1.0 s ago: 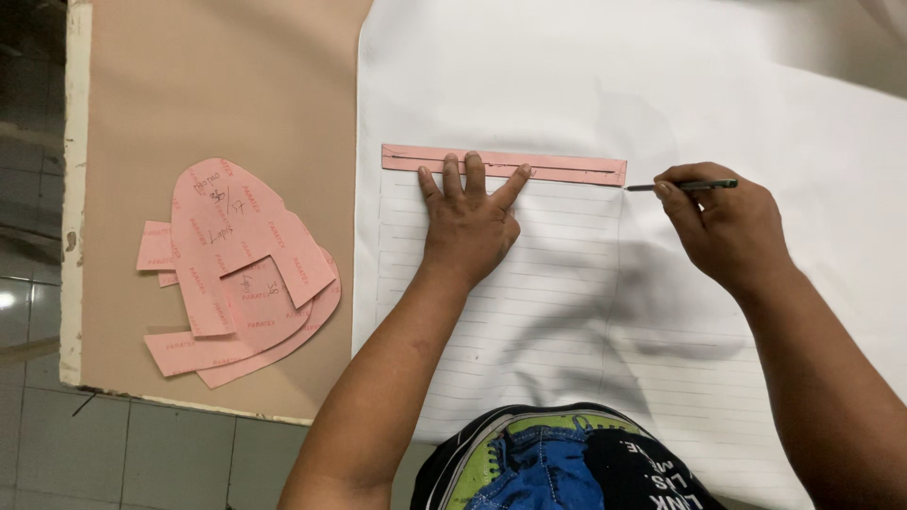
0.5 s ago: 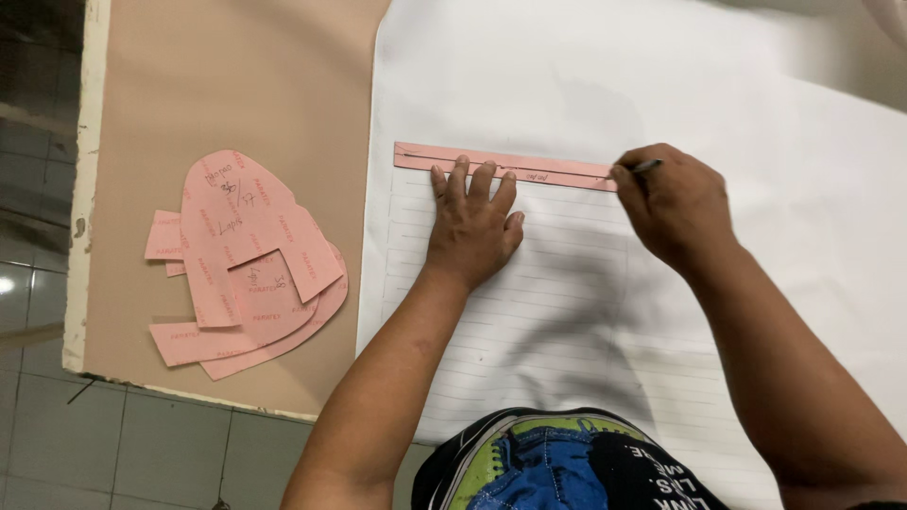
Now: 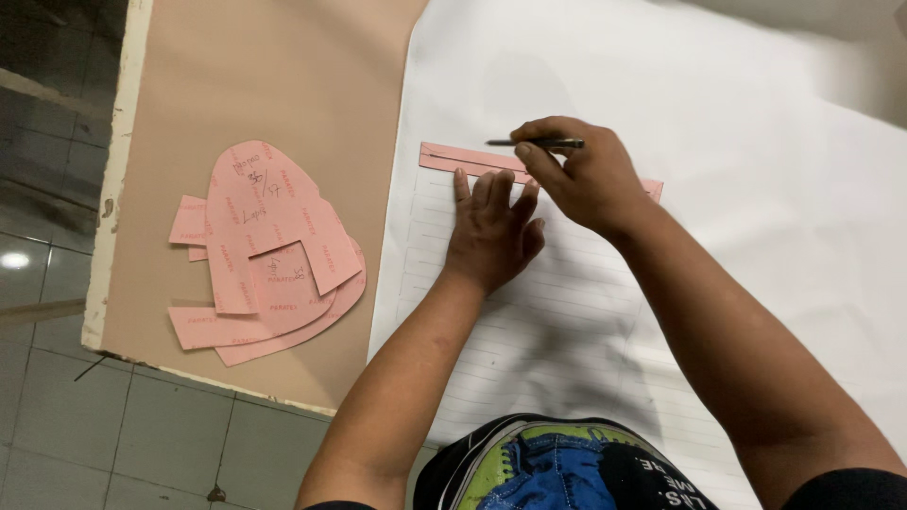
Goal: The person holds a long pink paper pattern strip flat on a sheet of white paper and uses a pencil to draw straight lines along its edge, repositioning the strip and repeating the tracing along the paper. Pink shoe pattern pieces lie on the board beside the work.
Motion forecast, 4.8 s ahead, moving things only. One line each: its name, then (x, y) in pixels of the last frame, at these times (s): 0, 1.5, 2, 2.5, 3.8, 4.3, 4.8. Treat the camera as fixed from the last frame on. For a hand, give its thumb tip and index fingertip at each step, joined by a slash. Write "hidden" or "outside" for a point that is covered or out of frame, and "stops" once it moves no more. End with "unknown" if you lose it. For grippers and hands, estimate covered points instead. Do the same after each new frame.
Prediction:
long pink paper pattern strip: (536, 171) (558, 149) stops
dark pencil: (536, 143) (708, 149) (700, 143) (692, 142) (689, 132) (480, 80) (437, 79)
left hand: (537, 225)/(533, 182) (541, 218)/(540, 163) (541, 199)/(530, 146) (540, 197)/(528, 143) (541, 201)/(551, 156) (541, 201)/(545, 160) (545, 203)/(542, 181)
right hand: (521, 150)/(520, 139) (669, 164)/(671, 164) (665, 162)/(664, 160) (657, 163)/(668, 167) (653, 147)/(676, 144) (437, 70)/(441, 73) (387, 66)/(408, 75)

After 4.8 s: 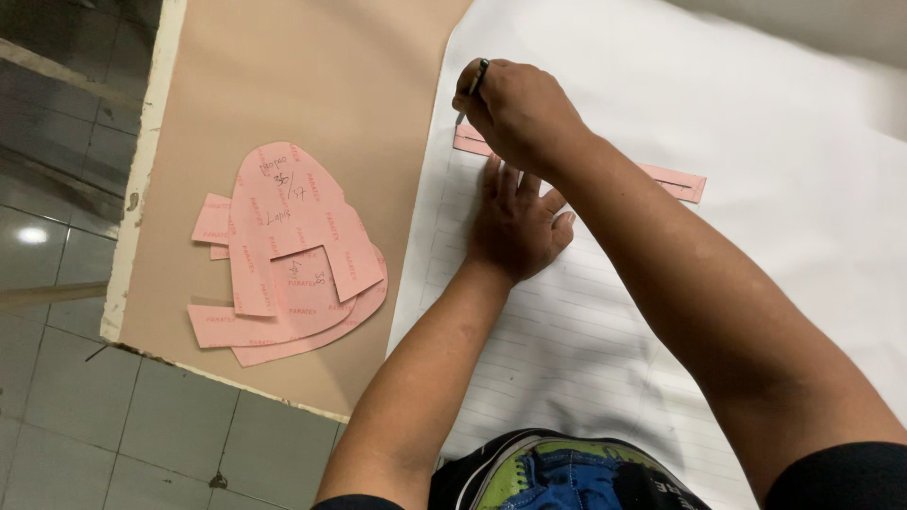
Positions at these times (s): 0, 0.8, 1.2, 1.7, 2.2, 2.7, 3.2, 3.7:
dark pencil: (472, 92) (510, 120) (738, 173) (767, 207) (748, 188) (608, 133) (515, 140) (613, 156)
left hand: (568, 218)/(566, 195) (566, 221)/(567, 175) (569, 220)/(582, 170) (567, 219)/(582, 172) (569, 219)/(580, 173) (573, 220)/(582, 171) (563, 223)/(562, 162) (572, 221)/(585, 171)
right hand: (422, 77)/(442, 86) (472, 112)/(477, 106) (713, 176)/(720, 166) (745, 207)/(752, 202) (729, 188)/(736, 184) (589, 136)/(594, 147) (497, 141)/(495, 130) (598, 159)/(604, 158)

